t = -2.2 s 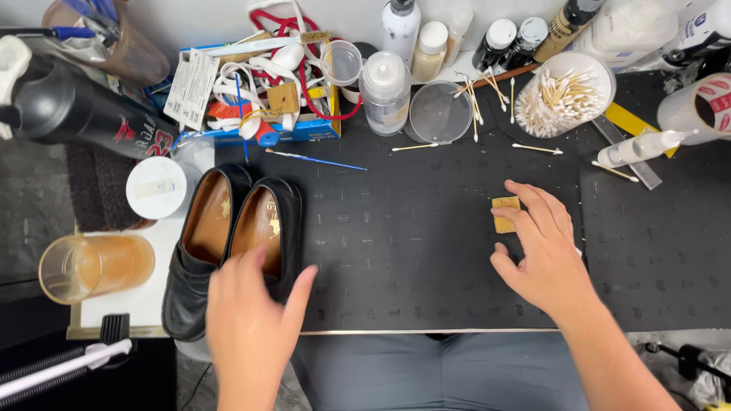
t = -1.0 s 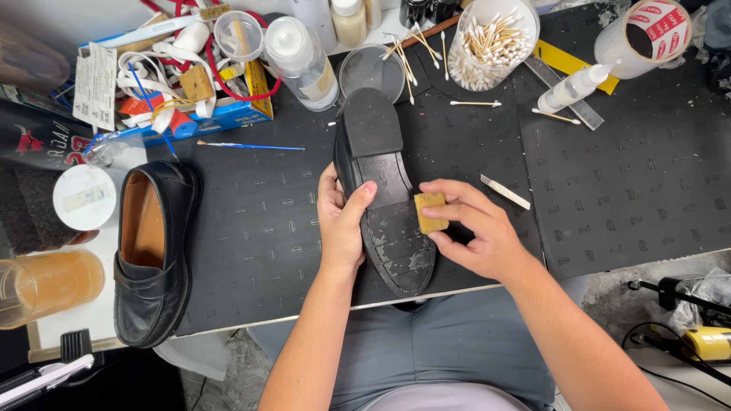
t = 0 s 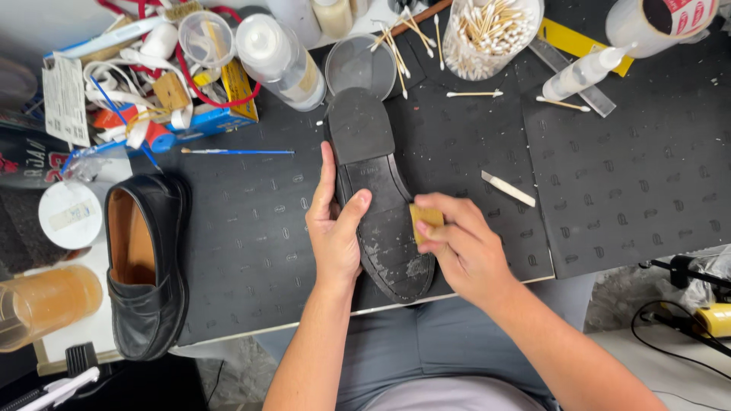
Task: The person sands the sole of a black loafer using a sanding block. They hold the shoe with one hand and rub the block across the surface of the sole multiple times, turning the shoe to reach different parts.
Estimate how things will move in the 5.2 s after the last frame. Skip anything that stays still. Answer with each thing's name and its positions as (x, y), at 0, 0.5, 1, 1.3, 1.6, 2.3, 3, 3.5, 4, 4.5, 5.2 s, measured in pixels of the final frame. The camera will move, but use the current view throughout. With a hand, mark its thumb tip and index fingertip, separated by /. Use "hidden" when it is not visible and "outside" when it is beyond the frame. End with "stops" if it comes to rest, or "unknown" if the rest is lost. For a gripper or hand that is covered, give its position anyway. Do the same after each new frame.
tan square sanding block: (426, 224) (426, 217) (428, 217) (436, 246) (428, 196) (428, 206) (445, 253) (444, 245) (441, 243) (443, 248) (435, 211)
right hand: (422, 231)/(422, 229) (421, 225)/(422, 224) (419, 224)/(425, 224) (428, 249)/(429, 248) (424, 212)/(424, 210) (426, 220)/(429, 221) (438, 250)/(435, 251) (435, 246)/(432, 248) (433, 252)/(436, 253) (436, 251)/(437, 248) (430, 217)/(432, 218)

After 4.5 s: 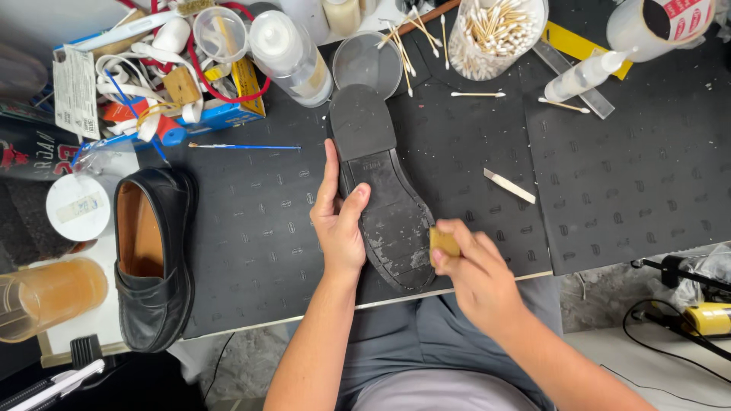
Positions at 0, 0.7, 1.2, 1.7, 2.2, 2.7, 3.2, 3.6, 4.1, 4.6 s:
black leather loafer: (379, 186) (380, 187) (380, 187) (378, 185) (376, 179) (373, 176) (371, 176) (372, 177) (367, 179) (366, 178)
tan square sanding block: (444, 245) (436, 210) (432, 209) (435, 218) (439, 225) (438, 223) (441, 222) (446, 227) (426, 202) (428, 201)
left hand: (365, 186)/(331, 142) (366, 186)/(331, 141) (366, 186)/(331, 142) (364, 186)/(329, 140) (365, 186)/(329, 137) (362, 183)/(325, 136) (359, 182)/(323, 135) (393, 188)/(318, 130) (394, 190)/(311, 129) (389, 188)/(310, 130)
right hand: (438, 249)/(438, 246) (432, 216)/(433, 216) (436, 221)/(433, 220) (439, 224)/(442, 229) (440, 232)/(443, 238) (442, 233)/(446, 242) (444, 239)/(449, 202) (448, 228)/(440, 208) (423, 190)/(424, 195) (425, 192)/(424, 198)

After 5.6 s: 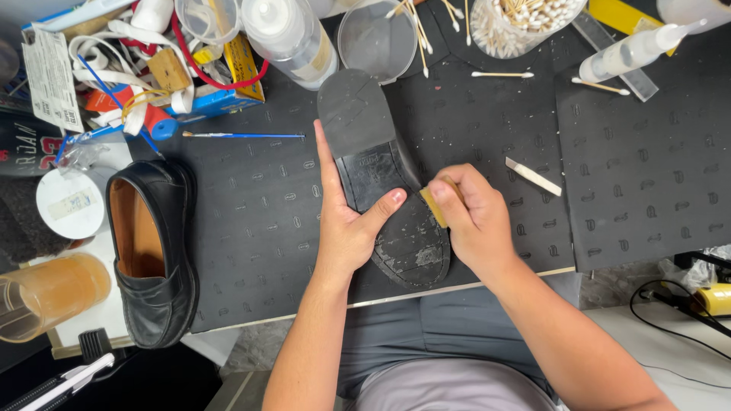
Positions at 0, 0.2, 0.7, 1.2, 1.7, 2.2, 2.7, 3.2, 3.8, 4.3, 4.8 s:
tan square sanding block: (439, 202) (453, 232) (454, 237) (461, 255) (454, 241) (455, 246) (455, 241) (456, 242) (454, 241) (458, 254) (456, 243)
right hand: (438, 192)/(437, 197) (446, 211)/(444, 217) (444, 218)/(446, 220) (449, 237)/(454, 231) (446, 220)/(446, 215) (446, 224)/(447, 221) (445, 220)/(447, 218) (443, 220)/(449, 217) (446, 216)/(452, 215) (453, 233)/(459, 229) (454, 222)/(457, 219)

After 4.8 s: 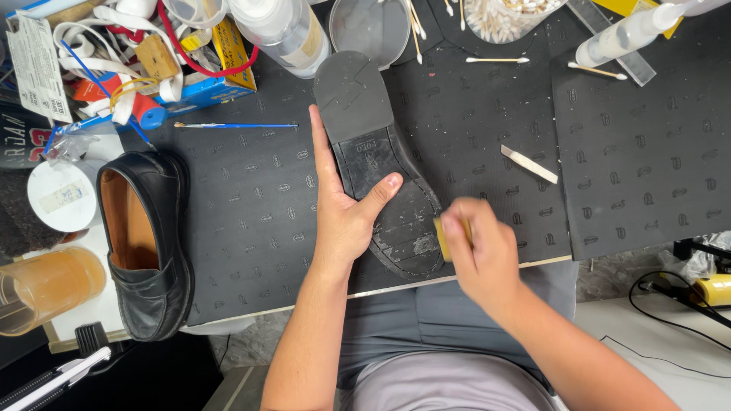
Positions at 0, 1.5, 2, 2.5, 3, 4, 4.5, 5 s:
black leather loafer: (373, 164) (383, 164) (369, 173) (372, 180) stops
tan square sanding block: (451, 237) (496, 163) (454, 207) (457, 224) (482, 240) (514, 208) (514, 216) (501, 207)
left hand: (401, 178)/(312, 108) (405, 178)/(321, 117) (405, 196)/(404, 186) (438, 218)/(409, 214) (419, 215)/(406, 211) (480, 227)/(483, 208) (488, 213)/(478, 213) (395, 87)/(392, 82)
right hand: (449, 217)/(452, 214) (505, 181)/(476, 186) (459, 223)/(440, 215) (453, 248)/(452, 227) (493, 258)/(469, 251) (517, 231)/(492, 213) (526, 229)/(486, 222) (505, 220)/(480, 188)

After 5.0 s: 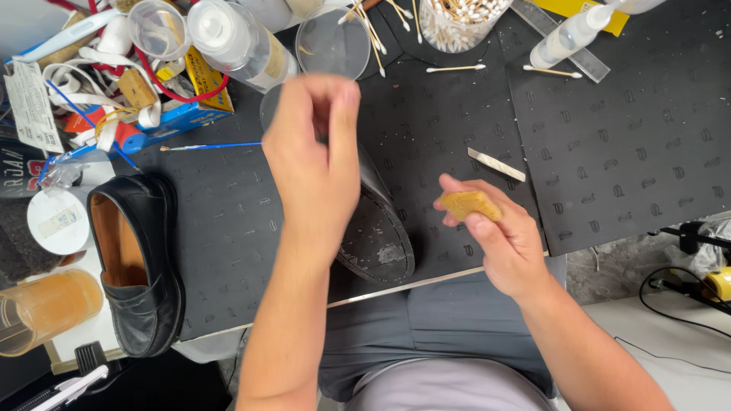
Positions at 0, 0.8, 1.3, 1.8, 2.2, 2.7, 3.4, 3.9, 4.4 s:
black leather loafer: (345, 188) (350, 174) (355, 172) (355, 169) (353, 169) (355, 168) (360, 169) (366, 173) (364, 168)
tan square sanding block: (469, 205) (444, 218) (437, 225) (417, 221) (399, 183) (410, 199) (415, 242) (414, 253) (419, 246)
left hand: (350, 98)/(347, 93) (353, 185)/(291, 137) (367, 189)/(302, 134) (363, 189)/(303, 131) (362, 189)/(302, 132) (364, 188)/(304, 129) (365, 190)/(305, 132) stops
right hand: (474, 218)/(450, 189) (440, 245)/(430, 196) (431, 256)/(432, 221) (414, 249)/(407, 221) (399, 217)/(392, 191) (400, 230)/(405, 204) (403, 253)/(404, 239) (406, 258)/(402, 248) (414, 258)/(408, 246)

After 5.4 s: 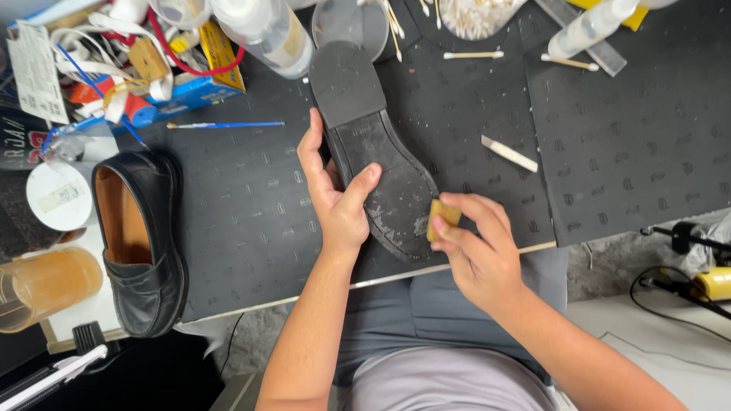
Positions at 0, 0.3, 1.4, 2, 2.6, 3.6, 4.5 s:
black leather loafer: (370, 151) (360, 139) (325, 197) (327, 185) stops
tan square sanding block: (443, 219) (449, 193) (439, 143) (424, 178) (420, 171) (425, 178) (415, 141)
left hand: (376, 170)/(317, 114) (368, 160)/(296, 121) (375, 230)/(370, 138) (408, 208)/(366, 120) (403, 203)/(367, 129) stops
right hand: (434, 233)/(436, 220) (440, 209)/(442, 200) (424, 173)/(435, 143) (415, 200)/(415, 173) (414, 188)/(412, 169) (421, 191)/(411, 171) (412, 169)/(406, 151)

